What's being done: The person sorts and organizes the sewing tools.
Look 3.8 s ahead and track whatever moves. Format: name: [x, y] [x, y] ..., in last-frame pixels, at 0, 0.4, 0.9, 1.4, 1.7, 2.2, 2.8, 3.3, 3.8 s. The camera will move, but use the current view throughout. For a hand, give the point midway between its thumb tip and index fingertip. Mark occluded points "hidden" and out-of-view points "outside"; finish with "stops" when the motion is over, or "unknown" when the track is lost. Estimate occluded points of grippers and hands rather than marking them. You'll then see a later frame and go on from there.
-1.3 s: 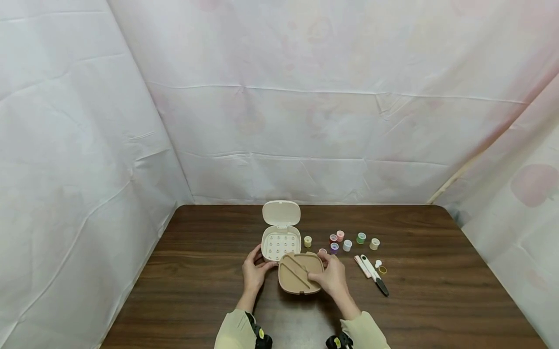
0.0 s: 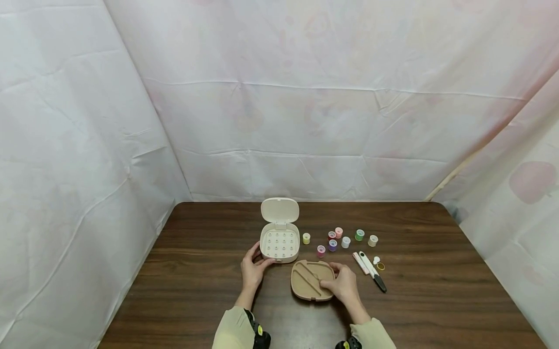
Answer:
right hand: [325, 276] [326, 276] [325, 276] [331, 267] [341, 260] [358, 250] [372, 243] stops

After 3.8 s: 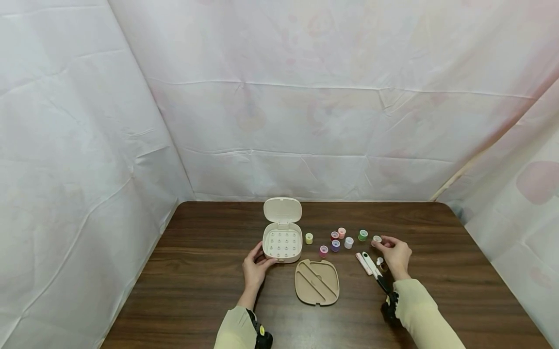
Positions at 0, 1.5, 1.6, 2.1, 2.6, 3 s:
beige thread spool: [376, 240] [361, 237] [358, 236] [341, 235] [324, 236] [310, 236]
right hand: [378, 241] [363, 238] [359, 237] [341, 237] [324, 236] [311, 235]

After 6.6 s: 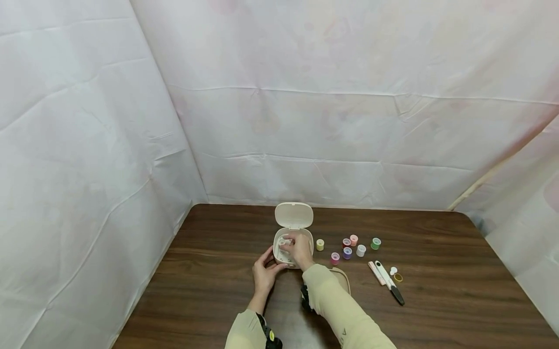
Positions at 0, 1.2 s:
right hand: [280, 243] [298, 243]

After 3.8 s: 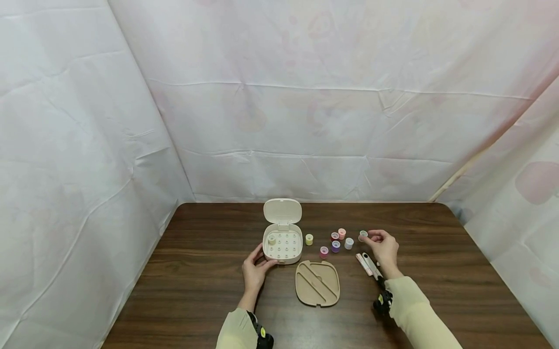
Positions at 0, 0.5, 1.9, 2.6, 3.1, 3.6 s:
green thread spool: [362, 236] [363, 236] [364, 236] [359, 234] [347, 232] [333, 231]
right hand: [366, 237] [365, 237] [365, 237] [360, 235] [348, 233] [333, 232]

